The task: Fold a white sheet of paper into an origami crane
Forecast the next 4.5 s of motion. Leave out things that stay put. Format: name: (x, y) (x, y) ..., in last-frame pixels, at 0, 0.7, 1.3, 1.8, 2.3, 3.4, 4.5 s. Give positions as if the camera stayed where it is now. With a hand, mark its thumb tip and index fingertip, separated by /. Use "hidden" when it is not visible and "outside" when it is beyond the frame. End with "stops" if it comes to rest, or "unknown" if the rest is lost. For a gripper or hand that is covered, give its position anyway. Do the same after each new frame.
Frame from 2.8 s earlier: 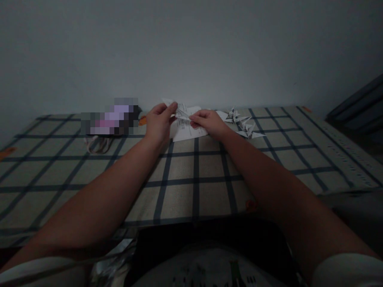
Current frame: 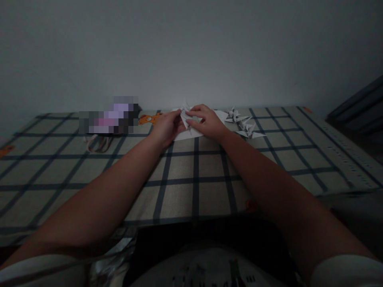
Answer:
partly folded white paper crane: (186, 116) (195, 121) (183, 121) (182, 123) (183, 124) (187, 118) (186, 124)
left hand: (182, 111)/(185, 113) (196, 125)/(195, 124) (186, 116)/(187, 111) (186, 119)/(186, 110) (184, 122)/(190, 113) (186, 120)/(184, 102) (185, 123)/(185, 110)
right hand: (186, 123)/(183, 116) (196, 103)/(203, 118) (189, 122)/(185, 115) (187, 122)/(184, 121) (187, 123)/(184, 122) (189, 118)/(188, 107) (187, 122)/(188, 123)

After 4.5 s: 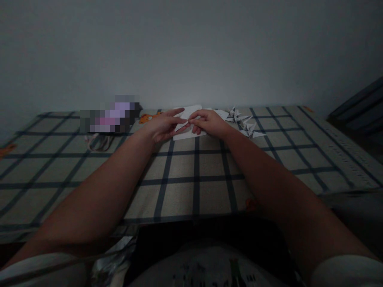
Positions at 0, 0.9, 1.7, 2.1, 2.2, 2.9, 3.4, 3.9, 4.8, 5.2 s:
partly folded white paper crane: (186, 123) (188, 118) (188, 114) (188, 111) (189, 111) (192, 110) (192, 117) (187, 114) stops
left hand: (186, 122)/(185, 109) (188, 124)/(187, 106) (189, 122)/(185, 105) (190, 120)/(184, 104) (190, 121)/(186, 106) (191, 122)/(188, 105) (193, 117)/(191, 115) (189, 111)/(186, 115) (185, 109)/(179, 112) (185, 111)/(181, 117)
right hand: (188, 122)/(188, 123) (191, 118)/(191, 121) (190, 112)/(195, 109) (189, 112)/(193, 117) (190, 110)/(195, 116) (193, 108)/(197, 114) (191, 117)/(195, 120) (189, 120)/(195, 126) (192, 115)/(194, 121) (188, 121)/(188, 114)

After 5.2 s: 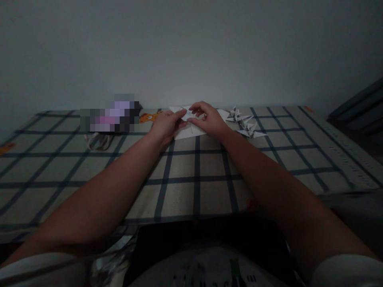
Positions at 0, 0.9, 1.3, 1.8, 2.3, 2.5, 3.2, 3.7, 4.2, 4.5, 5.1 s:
left hand: (186, 110)/(182, 116) (190, 115)/(189, 114) (191, 114)/(190, 114) (189, 113)/(185, 113) (191, 114)/(185, 114) (190, 114)/(185, 111) (191, 115)/(184, 112) (188, 114)/(180, 106) (191, 115)/(185, 111) stops
right hand: (189, 120)/(189, 113) (191, 117)/(190, 117) (192, 113)/(192, 114) (190, 113)/(191, 112) (191, 114)/(191, 115) (191, 112)/(191, 113) (189, 118)/(194, 112) (189, 118)/(194, 114) (189, 119)/(194, 114) (189, 121)/(194, 116) (188, 118)/(194, 115)

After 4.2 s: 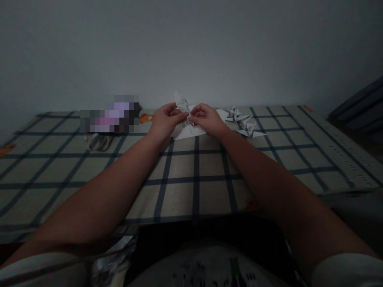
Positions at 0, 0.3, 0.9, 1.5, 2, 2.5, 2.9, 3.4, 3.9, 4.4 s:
partly folded white paper crane: (184, 108) (184, 107) (184, 107) (189, 112) (188, 112) (194, 106) (195, 106) (198, 103) (197, 104) (197, 107)
left hand: (190, 115)/(184, 112) (190, 115)/(184, 110) (187, 111)/(184, 111) (192, 115)/(190, 110) (191, 114)/(189, 112) (193, 115)/(192, 117) (193, 115)/(192, 116) (193, 118)/(193, 117) (192, 119)/(192, 120) (194, 122)/(191, 122)
right hand: (188, 120)/(193, 115) (188, 121)/(193, 116) (187, 118)/(193, 115) (188, 114)/(192, 116) (188, 116)/(190, 116) (192, 109)/(195, 110) (190, 113)/(196, 116) (191, 110)/(196, 114) stops

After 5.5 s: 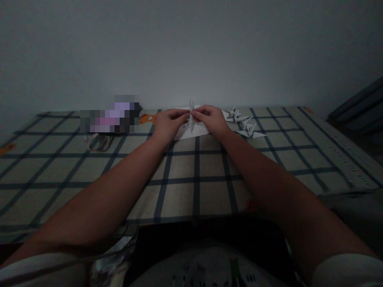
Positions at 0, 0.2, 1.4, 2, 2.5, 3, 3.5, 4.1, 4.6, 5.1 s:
left hand: (190, 115)/(190, 113) (190, 116)/(191, 113) (186, 115)/(189, 112) (190, 113)/(189, 113) (190, 114)/(188, 114) (189, 117)/(187, 106) (188, 106)/(189, 109) (191, 113)/(191, 117) (193, 114)/(189, 122) (192, 118)/(188, 124)

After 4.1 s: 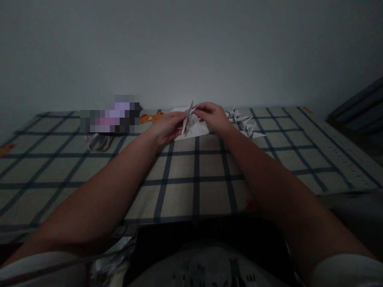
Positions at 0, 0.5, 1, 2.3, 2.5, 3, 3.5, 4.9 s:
partly folded white paper crane: (189, 119) (189, 121) (188, 122) (187, 117) (186, 115) (186, 114) (187, 114) (189, 109)
left hand: (191, 113)/(191, 117) (192, 114)/(189, 122) (192, 118)/(188, 124) (190, 112)/(187, 113) (189, 112)/(186, 112) (188, 113)/(186, 112) (189, 113)/(187, 112) (189, 111)/(188, 108)

